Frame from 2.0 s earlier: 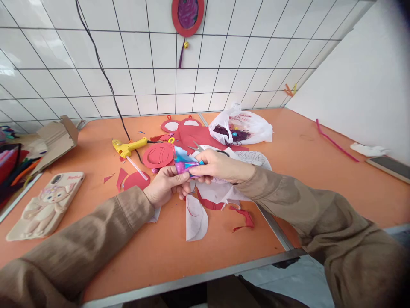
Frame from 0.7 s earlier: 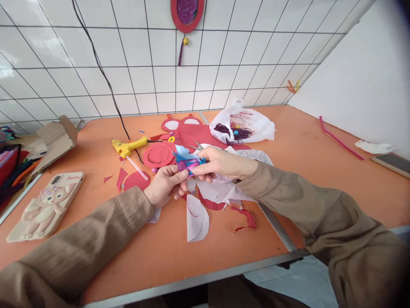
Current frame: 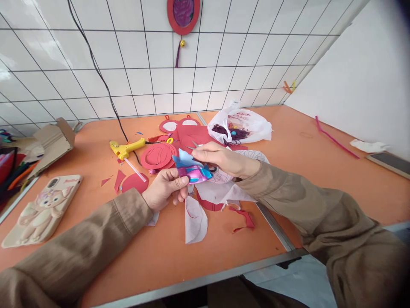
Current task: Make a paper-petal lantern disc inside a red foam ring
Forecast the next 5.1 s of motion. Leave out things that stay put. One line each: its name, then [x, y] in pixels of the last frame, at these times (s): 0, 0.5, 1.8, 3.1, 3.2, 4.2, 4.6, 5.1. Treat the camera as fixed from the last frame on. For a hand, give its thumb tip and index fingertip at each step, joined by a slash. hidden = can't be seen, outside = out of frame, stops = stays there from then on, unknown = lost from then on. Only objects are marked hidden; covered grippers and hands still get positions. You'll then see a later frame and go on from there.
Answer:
blue and magenta foil paper: [191, 169] [199, 186] [203, 199] [195, 177] [193, 174] [190, 166] [187, 169] [194, 195]
left hand: [193, 178]/[185, 188] [193, 193]/[184, 207] [198, 207]/[193, 214] [193, 186]/[184, 200] [194, 183]/[189, 194] [196, 181]/[189, 186] [202, 183]/[194, 176] [187, 190]/[206, 186]
right hand: [185, 160]/[201, 167] [195, 178]/[191, 178] [185, 187]/[191, 187] [189, 145]/[196, 183] [185, 164]/[201, 183] [189, 175]/[204, 172] [195, 174]/[202, 178] [200, 164]/[199, 169]

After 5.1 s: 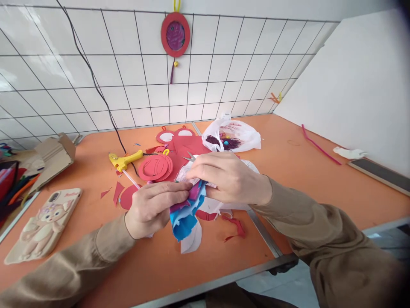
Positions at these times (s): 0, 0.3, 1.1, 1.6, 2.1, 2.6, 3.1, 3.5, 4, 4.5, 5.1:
blue and magenta foil paper: [186, 209] [182, 208] [174, 172] [165, 167] [161, 166] [156, 161] [142, 149] [156, 158] [168, 166] [168, 170] [160, 167]
black-handled scissors: [193, 159] [193, 159] [198, 164] [201, 166] [203, 162] [201, 134] [200, 132] [187, 158] [194, 155] [194, 157] [194, 152]
left hand: [181, 203]/[197, 201] [183, 203]/[193, 197] [183, 176]/[181, 175] [175, 170]/[170, 169] [171, 168]/[167, 169] [166, 162]/[162, 164] [153, 150]/[150, 151] [166, 159]/[162, 161] [179, 169]/[173, 168] [184, 177]/[176, 176] [177, 172]/[170, 172]
right hand: [192, 180]/[191, 184] [196, 178]/[197, 189] [185, 174]/[193, 176] [205, 167]/[207, 167] [211, 162]/[204, 160] [206, 135]/[200, 139] [199, 151]/[188, 136] [175, 185]/[180, 162] [180, 170]/[185, 156] [183, 174]/[185, 159] [183, 170]/[185, 159]

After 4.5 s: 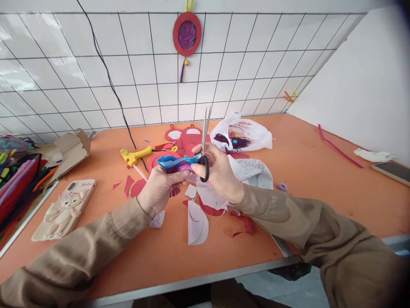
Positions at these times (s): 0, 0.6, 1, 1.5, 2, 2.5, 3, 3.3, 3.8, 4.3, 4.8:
blue and magenta foil paper: [178, 163] [170, 159] [156, 147] [151, 142] [159, 147] stops
black-handled scissors: [204, 151] [204, 146] [197, 153] [191, 164] [194, 170] [193, 169] [192, 169] [193, 169] [192, 169] stops
left hand: [194, 170]/[185, 170] [187, 165]/[180, 165] [174, 152]/[162, 160] [171, 148]/[167, 148] [174, 157]/[170, 155] [172, 160]/[168, 157] stops
right hand: [193, 167]/[195, 154] [193, 163]/[195, 153] [202, 162]/[190, 163] [190, 183]/[185, 175] [185, 189]/[189, 180] [187, 188]/[187, 179] [187, 187]/[190, 181] [187, 186]/[190, 181] [194, 187]/[192, 183] [187, 190]/[190, 182] [184, 186]/[189, 182]

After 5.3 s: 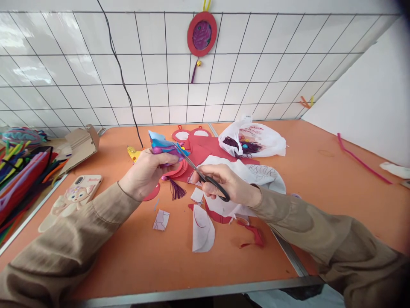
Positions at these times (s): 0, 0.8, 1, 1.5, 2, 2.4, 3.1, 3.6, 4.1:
blue and magenta foil paper: [167, 146] [166, 146] [166, 145] [164, 147] [165, 148] [167, 149] [172, 154] stops
left hand: [181, 159]/[173, 158] [180, 159]/[173, 157] [179, 159]/[174, 157] [182, 155]/[180, 154] [182, 155]/[173, 158] [183, 158]/[174, 160] [188, 166]/[180, 166] [190, 168]/[181, 168] [187, 165]/[179, 169]
right hand: [196, 189]/[199, 185] [195, 191]/[198, 188] [194, 190]/[198, 187] [194, 190]/[197, 186] [193, 191]/[197, 186] [197, 195]/[195, 186] [194, 194]/[197, 188] [202, 197]/[197, 189] [198, 196]/[198, 189]

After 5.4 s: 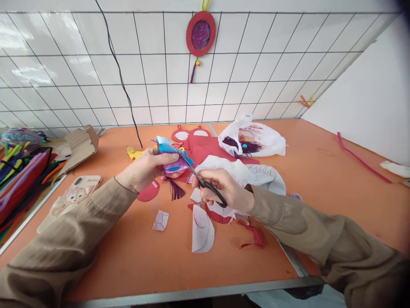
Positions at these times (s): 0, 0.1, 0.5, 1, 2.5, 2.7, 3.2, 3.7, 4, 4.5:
left hand: [184, 155]/[179, 162] [184, 156]/[177, 159] [185, 159]/[177, 162] [183, 160]/[177, 166] [186, 166]/[187, 167] [187, 166]/[187, 167] [188, 166]/[188, 165] [186, 166]/[185, 165] [188, 163]/[185, 164] [185, 161]/[182, 166]

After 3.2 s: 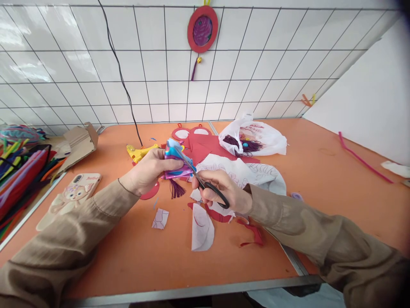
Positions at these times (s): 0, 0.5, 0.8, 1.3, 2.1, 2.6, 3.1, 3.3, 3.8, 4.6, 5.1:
blue and magenta foil paper: [177, 160] [177, 159] [178, 158] [178, 158] [181, 164] [180, 163] [180, 163] [180, 163] [182, 168] [183, 173] [183, 173]
left hand: [188, 164]/[188, 164] [186, 164]/[185, 163] [188, 161]/[185, 162] [186, 160]/[182, 164] [188, 164]/[187, 167] [189, 163]/[186, 166] [190, 163]/[182, 168] [190, 164]/[180, 168] [191, 169]/[184, 173] [192, 172]/[186, 177] [191, 172]/[187, 178]
right hand: [198, 195]/[198, 191] [194, 197]/[199, 192] [195, 196]/[198, 191] [200, 193]/[197, 190] [204, 194]/[196, 191] [203, 194]/[197, 191] [198, 194]/[197, 192] [199, 195]/[196, 192] [206, 197]/[197, 194] [202, 197]/[201, 196] [202, 195]/[202, 195]

